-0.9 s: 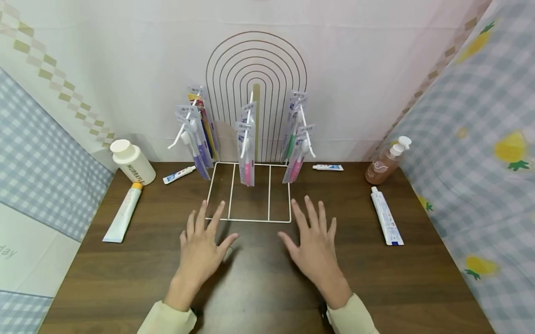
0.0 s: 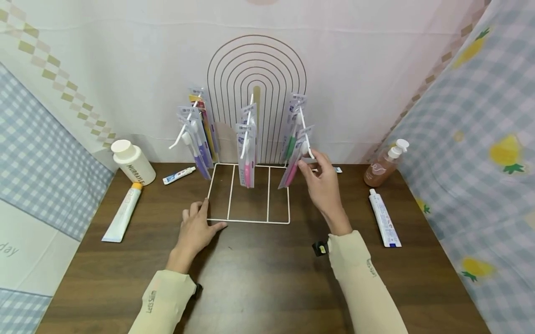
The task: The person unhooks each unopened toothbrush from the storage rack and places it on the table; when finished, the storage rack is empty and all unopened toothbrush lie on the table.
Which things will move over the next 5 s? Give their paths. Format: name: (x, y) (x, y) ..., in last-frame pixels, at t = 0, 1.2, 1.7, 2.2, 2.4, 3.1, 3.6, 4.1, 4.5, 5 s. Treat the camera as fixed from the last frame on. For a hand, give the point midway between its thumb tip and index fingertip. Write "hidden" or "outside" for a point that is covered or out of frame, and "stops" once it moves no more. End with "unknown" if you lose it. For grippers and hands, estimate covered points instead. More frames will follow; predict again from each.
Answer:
packaged pink toothbrush: (294, 161) (311, 172) (306, 205) (301, 212) stops
right hand: (302, 157) (319, 165) (312, 191) (306, 199) (306, 198) (307, 197) (306, 149) (299, 134) stops

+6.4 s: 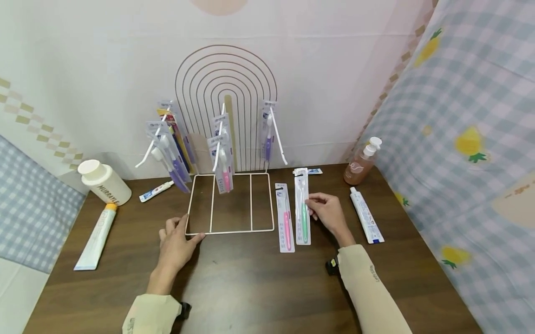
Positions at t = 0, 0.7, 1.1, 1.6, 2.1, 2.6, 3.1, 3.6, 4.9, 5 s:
packaged green toothbrush: (302, 207) (302, 216) (302, 217) (299, 218) (295, 220) stops
packaged purple toothbrush: (268, 136) (268, 136) (268, 136) (268, 136) (268, 136) (268, 136) (271, 134) (285, 135) (314, 211) (314, 211)
right hand: (307, 199) (305, 207) (306, 207) (306, 207) (297, 180) (277, 138) (275, 134) (290, 138) (318, 200) (318, 201)

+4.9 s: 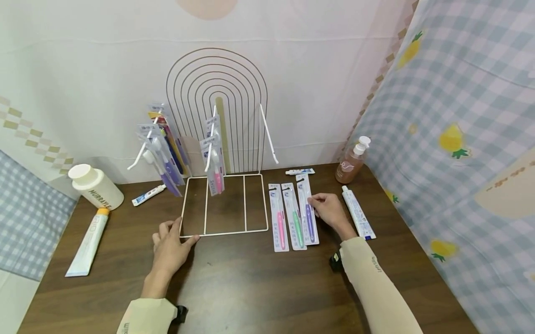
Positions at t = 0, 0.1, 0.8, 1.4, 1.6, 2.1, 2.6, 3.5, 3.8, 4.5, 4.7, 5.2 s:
packaged purple toothbrush: (307, 210) (307, 211) (305, 215) (305, 215) (304, 216) (306, 222) stops
packaged pink toothbrush: (212, 167) (212, 167) (212, 167) (212, 167) (212, 167) (212, 167) (214, 168) (226, 166) (234, 172) (285, 189) (300, 193) (320, 203)
right hand: (310, 200) (310, 201) (308, 204) (310, 206) (309, 204) (273, 188) (224, 170) (232, 169) (241, 174) (290, 187) (304, 189) (324, 195)

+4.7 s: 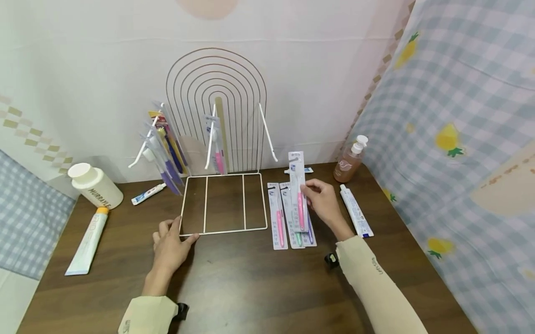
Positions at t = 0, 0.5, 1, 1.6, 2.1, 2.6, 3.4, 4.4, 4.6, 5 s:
packaged pink toothbrush: (298, 192) (318, 201) (316, 210) (314, 211) (315, 211) (314, 212) hidden (313, 209) stops
packaged pink toothbrush: (217, 147) (217, 147) (217, 147) (217, 147) (217, 147) (217, 147) (217, 147) (224, 147) (226, 145) (236, 154)
right hand: (303, 187) (322, 194) (318, 201) (317, 201) (318, 202) (318, 202) (285, 178) (225, 149) (228, 146) (239, 156)

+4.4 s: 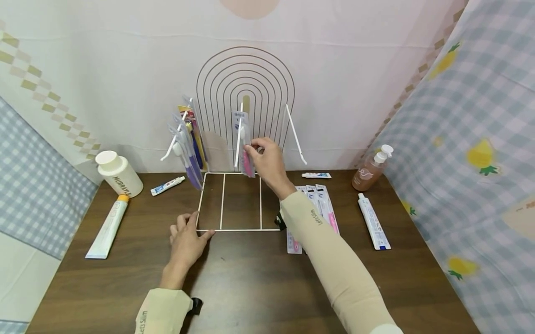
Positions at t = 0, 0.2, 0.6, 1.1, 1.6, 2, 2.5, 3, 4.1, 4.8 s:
packaged pink toothbrush: (246, 146) (248, 144) (258, 154) (299, 186) (341, 201) (346, 210) (345, 213) (342, 217) stops
right hand: (248, 148) (251, 146) (262, 157) (303, 183) (345, 193) (350, 202) (347, 203) (344, 205) (345, 207) (285, 209)

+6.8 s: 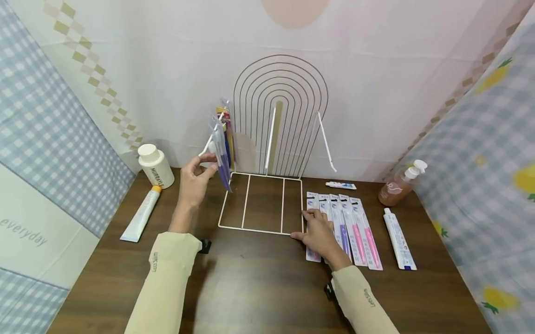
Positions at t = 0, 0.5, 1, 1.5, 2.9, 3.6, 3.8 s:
packaged purple toothbrush: (220, 161) (215, 159) (213, 160) (222, 163) (211, 221) stops
left hand: (217, 161) (215, 164) (212, 168) (220, 170) (212, 219) (210, 216) (208, 216)

